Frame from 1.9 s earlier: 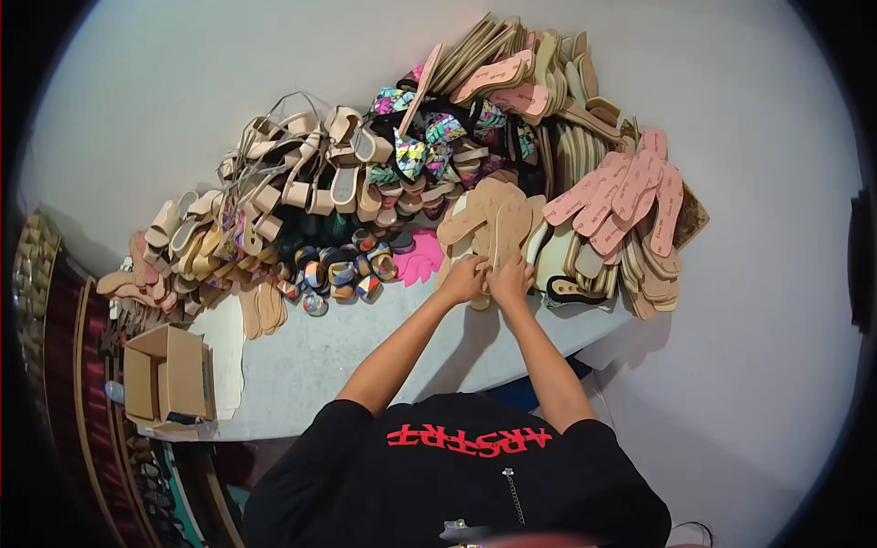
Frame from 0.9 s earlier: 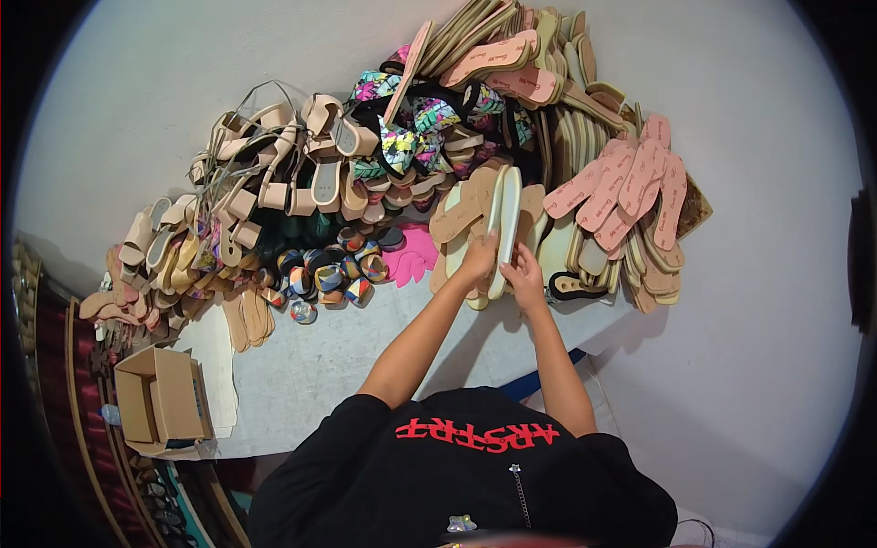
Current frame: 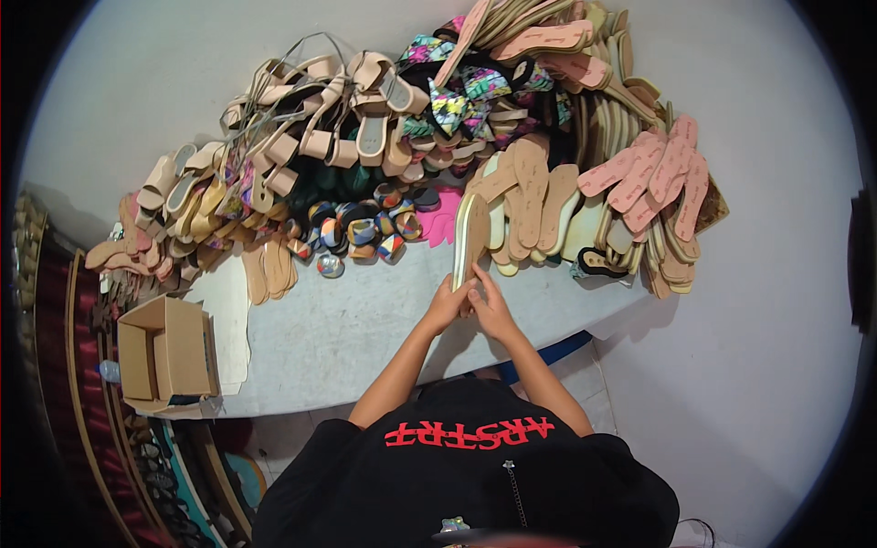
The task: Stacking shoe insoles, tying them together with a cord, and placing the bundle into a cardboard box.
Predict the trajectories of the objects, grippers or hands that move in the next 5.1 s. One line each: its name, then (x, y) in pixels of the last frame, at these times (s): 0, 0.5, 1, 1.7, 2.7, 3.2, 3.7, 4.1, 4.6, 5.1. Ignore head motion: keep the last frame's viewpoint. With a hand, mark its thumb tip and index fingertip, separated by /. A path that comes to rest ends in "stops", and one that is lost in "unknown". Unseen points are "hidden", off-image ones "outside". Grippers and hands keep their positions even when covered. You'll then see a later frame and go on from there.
stack of tan and cream insoles: (469, 244) (423, 280) (414, 296) (402, 313) (430, 315) (428, 319) (419, 327) (445, 318) (448, 305) (455, 278)
tan insole with cream backing: (532, 189) (524, 195) (520, 228) (462, 296) hidden hidden hidden hidden hidden hidden
cream-backed insole: hidden hidden hidden hidden hidden hidden hidden hidden (507, 195) (554, 186)
left hand: (468, 280)/(468, 281) (432, 318)/(421, 307) (423, 312)/(402, 289) (407, 332)/(388, 313) (430, 315)/(429, 308) (440, 324)/(420, 313) (427, 332)/(427, 334) (454, 319)/(452, 320) (458, 313)/(433, 290) (463, 285)/(440, 264)
right hand: (469, 291)/(476, 269) (510, 234)/(534, 219) (498, 268)/(515, 257) (460, 335)/(466, 319) (436, 345)/(445, 317) (433, 356)/(443, 325) (429, 359)/(428, 329) (460, 312)/(453, 303) (498, 227)/(488, 192) (537, 213)/(551, 193)

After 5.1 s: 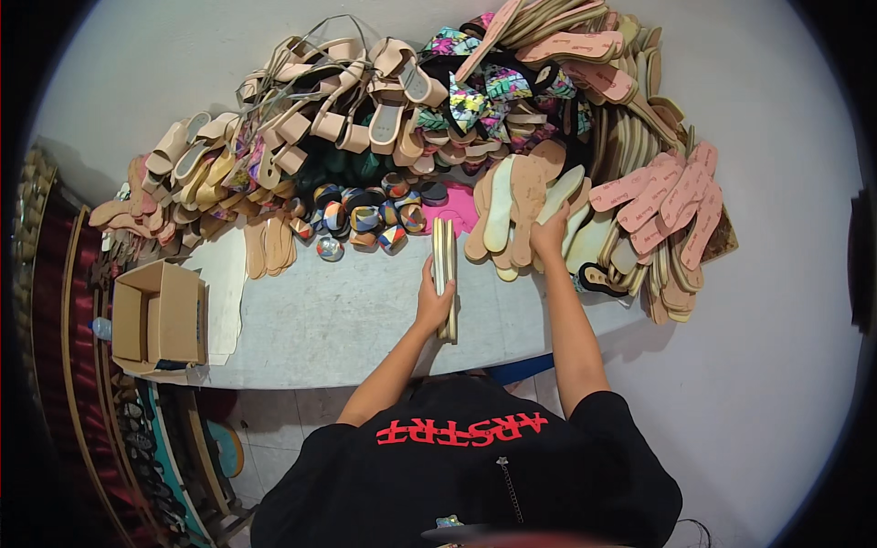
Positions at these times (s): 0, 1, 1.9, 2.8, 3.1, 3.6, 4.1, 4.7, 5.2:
stack of tan and cream insoles: (445, 277) (446, 272) (445, 273) (392, 301) (370, 316) (376, 320) (361, 334) (358, 329) (353, 330)
cream-backed insole: (559, 196) (454, 270) hidden hidden hidden hidden hidden hidden hidden
small bunch of tan and cream insoles: (575, 219) (575, 219) (563, 210) (537, 208) (538, 219) (534, 209) (445, 289) stops
left hand: (452, 285)/(433, 261) (451, 277)/(431, 252) (459, 289)/(429, 259) (400, 316)/(378, 298) (377, 332)/(361, 313) (386, 333)/(358, 309) (373, 342)/(339, 312) (369, 327)/(359, 295) (365, 328)/(354, 297)
right hand: (538, 222)/(555, 203) (450, 304)/(459, 280) (545, 227)/(578, 224) (504, 244)/(540, 237) (494, 260)/(533, 252) (501, 267)/(528, 245) (412, 339)/(437, 317) (410, 331)/(431, 316) (416, 332)/(441, 311)

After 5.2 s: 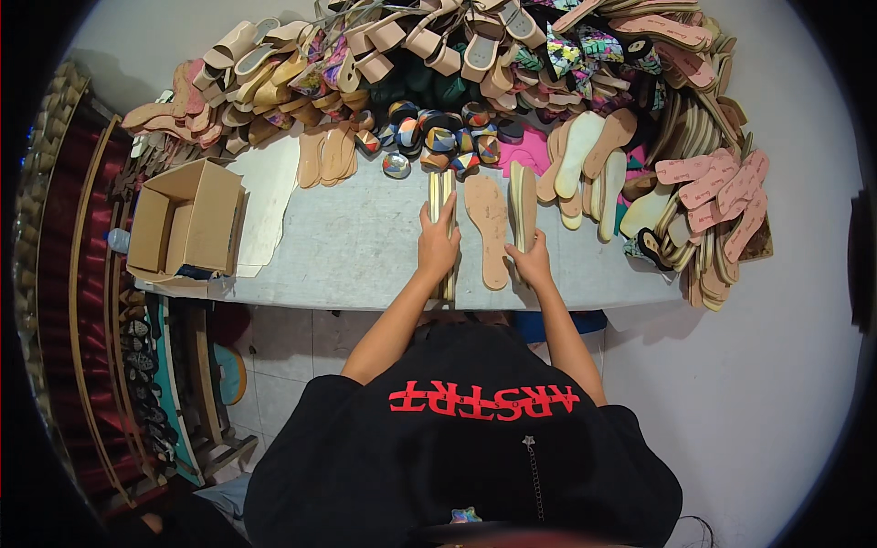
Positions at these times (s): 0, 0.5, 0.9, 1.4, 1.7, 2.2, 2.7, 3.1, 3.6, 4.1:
small bunch of tan and cream insoles: (522, 219) (511, 227) (509, 230) (515, 232) (516, 232) (510, 229) (508, 227) (477, 226) (466, 230) (509, 224)
right hand: (507, 248)/(531, 233) (512, 244)/(532, 232) (506, 253)/(528, 230) (522, 252)/(546, 234) (517, 252)/(544, 233) (512, 252)/(538, 232) (503, 248)/(531, 224) (476, 243)/(491, 228) (468, 253)/(478, 237) (496, 241)/(505, 233)

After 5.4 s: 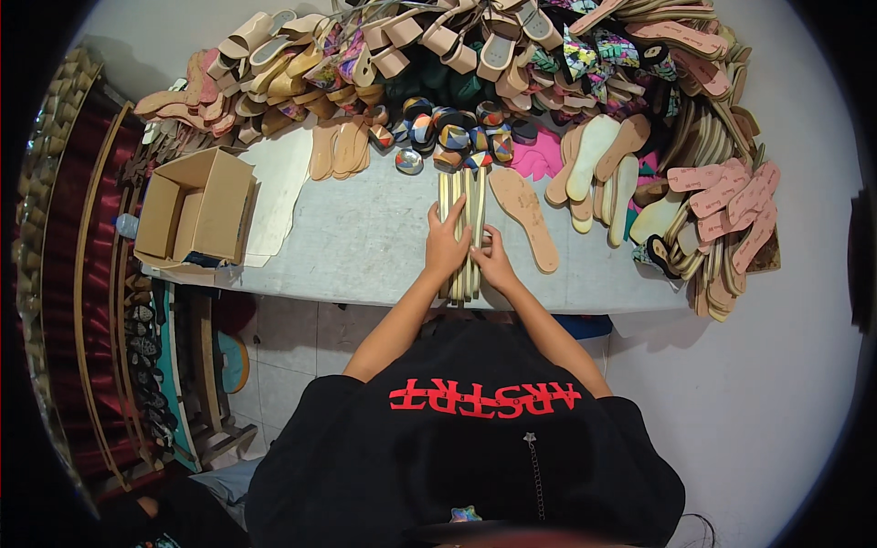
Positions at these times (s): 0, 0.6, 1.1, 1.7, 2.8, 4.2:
stack of tan and cream insoles: (462, 233) (461, 236) (459, 238) (448, 234) (443, 234) (461, 237)
left hand: (469, 233)/(461, 196) (469, 240)/(440, 230) (470, 253)/(446, 225) (463, 246)/(444, 219) (458, 245)/(439, 219) (468, 234)/(448, 224)

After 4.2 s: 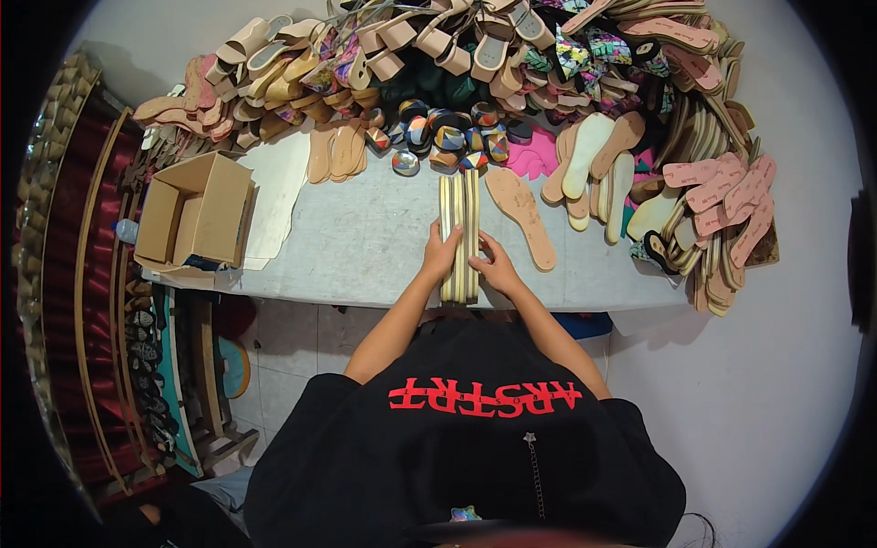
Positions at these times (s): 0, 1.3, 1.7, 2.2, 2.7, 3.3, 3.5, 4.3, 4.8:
stack of tan and cream insoles: (459, 236) (461, 233) (464, 233) (465, 234) (470, 228) (475, 230) (477, 230) (487, 218) (487, 229)
left hand: (465, 232)/(446, 222) (469, 235)/(447, 223) (473, 239)/(449, 220) (467, 233)/(452, 232) (468, 226)/(457, 227) (467, 228)/(462, 230) (466, 228)/(463, 230) (467, 225)/(448, 215) (464, 238)/(467, 236)
right hand: (468, 261)/(477, 233) (468, 260)/(479, 232) (472, 260)/(484, 233) (472, 260)/(483, 234) (469, 256)/(487, 227) (471, 258)/(492, 230) (472, 258)/(497, 229) (487, 247)/(514, 220) (487, 250)/(503, 237)

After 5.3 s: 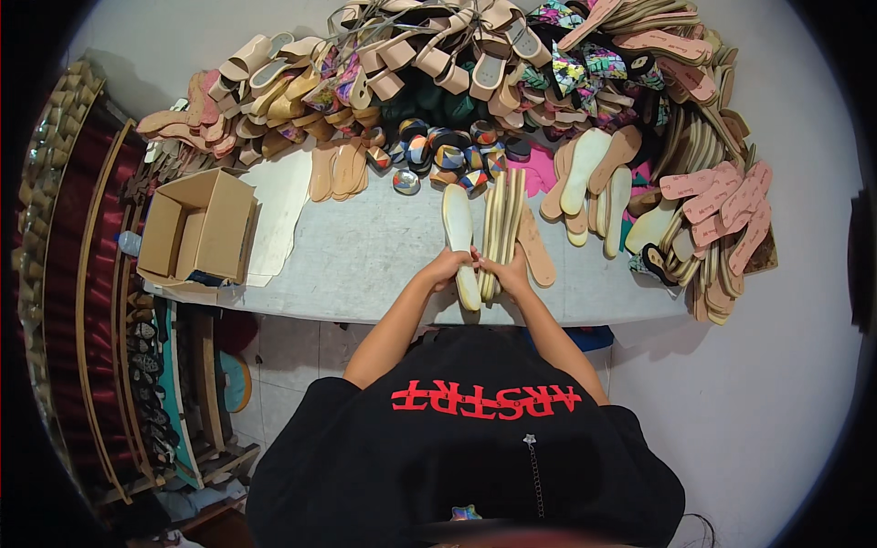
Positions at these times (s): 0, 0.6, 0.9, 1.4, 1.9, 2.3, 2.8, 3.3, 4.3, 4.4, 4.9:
stack of tan and cream insoles: (486, 238) (486, 236) (486, 233) (480, 235) (484, 239) (481, 238) (483, 240) (470, 243) (470, 252) (472, 250) (478, 248)
left hand: (469, 260)/(474, 251) (476, 247)/(476, 253) (477, 245)/(473, 251) (471, 239)/(475, 248) (472, 241)/(474, 250) (472, 255)/(470, 248) (474, 257)/(479, 254) (475, 259)/(469, 250) (482, 265)/(478, 259) (483, 263)/(479, 257) (476, 243)/(453, 229)
right hand: (481, 261)/(499, 243) (476, 261)/(490, 241) (475, 260)/(490, 240) (470, 268)/(491, 244) (481, 264)/(497, 246) (488, 265)/(494, 250) (481, 268)/(500, 248) (493, 257)/(493, 252) (463, 286)/(473, 290) (471, 271)/(481, 280) (495, 234)/(493, 224)

